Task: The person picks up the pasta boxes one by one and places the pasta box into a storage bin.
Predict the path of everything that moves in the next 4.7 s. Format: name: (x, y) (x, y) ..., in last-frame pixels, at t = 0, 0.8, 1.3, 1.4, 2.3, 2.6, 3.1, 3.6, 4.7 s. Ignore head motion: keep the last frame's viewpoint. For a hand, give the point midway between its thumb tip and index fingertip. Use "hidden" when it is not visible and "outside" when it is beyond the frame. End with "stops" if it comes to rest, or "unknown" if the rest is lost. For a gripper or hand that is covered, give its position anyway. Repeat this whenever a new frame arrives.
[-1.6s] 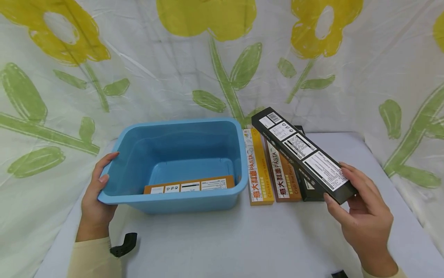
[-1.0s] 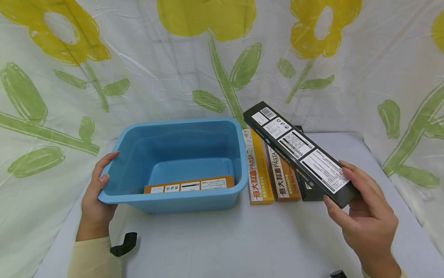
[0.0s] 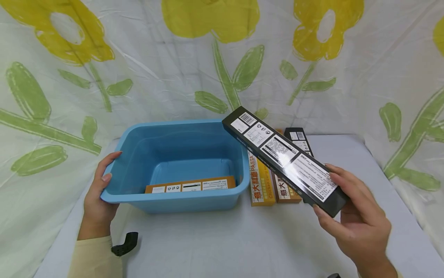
black pasta box: (284, 161) (256, 168) (247, 171) (246, 171) (238, 167) (233, 163) (226, 158) (223, 156) (214, 156)
right hand: (321, 195) (295, 198) (284, 196) (283, 193) (278, 174) (269, 169) (256, 161) (244, 157) (226, 148)

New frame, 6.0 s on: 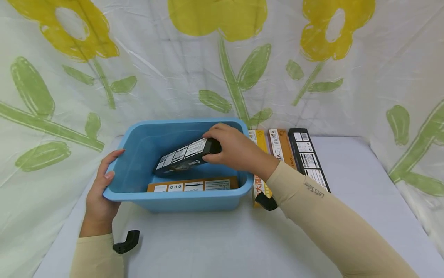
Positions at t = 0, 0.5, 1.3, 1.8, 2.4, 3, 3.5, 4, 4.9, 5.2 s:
black pasta box: (187, 157) (184, 157) (185, 155) (194, 167) stops
right hand: (201, 149) (197, 146) (200, 143) (203, 142) (206, 139) (219, 129) (233, 131) (245, 134) (270, 148) (274, 153)

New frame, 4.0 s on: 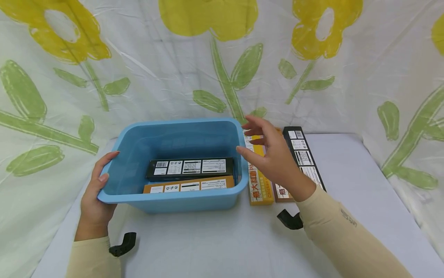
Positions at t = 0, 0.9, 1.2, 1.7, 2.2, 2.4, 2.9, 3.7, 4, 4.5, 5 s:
right hand: (239, 133) (264, 147) (269, 151) (282, 158) (298, 161) (303, 164) (312, 169) (309, 181) (307, 181) (309, 184) (308, 187)

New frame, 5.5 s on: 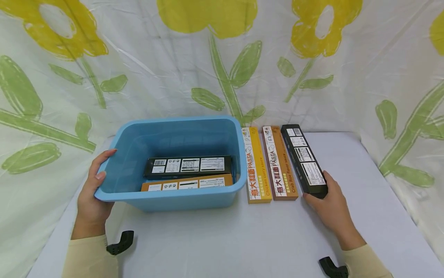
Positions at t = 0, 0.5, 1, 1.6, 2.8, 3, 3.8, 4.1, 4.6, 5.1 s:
black pasta box: (305, 158) (310, 156) (311, 156) (311, 155) (314, 152) (314, 150) (314, 148) (312, 147) (308, 148) (303, 148)
right hand: (312, 183) (323, 178) (324, 177) (325, 175) (327, 175) (327, 174) (328, 174) (327, 174) (324, 175) (320, 177)

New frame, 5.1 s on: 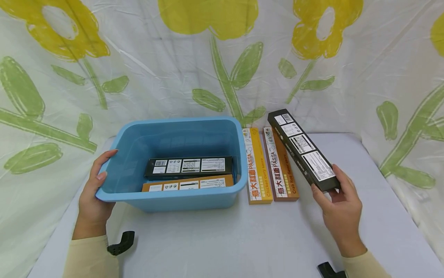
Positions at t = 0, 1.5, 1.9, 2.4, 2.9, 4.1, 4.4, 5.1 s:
black pasta box: (304, 149) (298, 144) (294, 144) (285, 143) (275, 144) (249, 156) (242, 160) (232, 166)
right hand: (321, 178) (324, 182) (322, 183) (317, 182) (309, 182) (289, 186) (282, 188) (275, 179)

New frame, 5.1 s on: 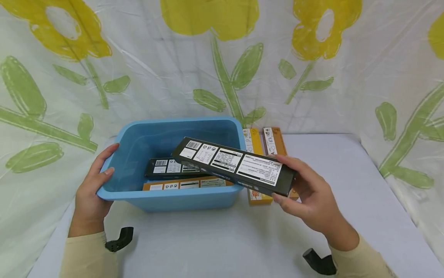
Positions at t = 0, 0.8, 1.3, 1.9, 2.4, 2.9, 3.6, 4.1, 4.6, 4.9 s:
black pasta box: (233, 165) (225, 165) (220, 167) (212, 168) (203, 170) (192, 170) (178, 170) (179, 171) (185, 178) (185, 178)
right hand: (275, 178) (272, 160) (262, 157) (240, 159) (229, 161) (214, 163) (199, 164) stops

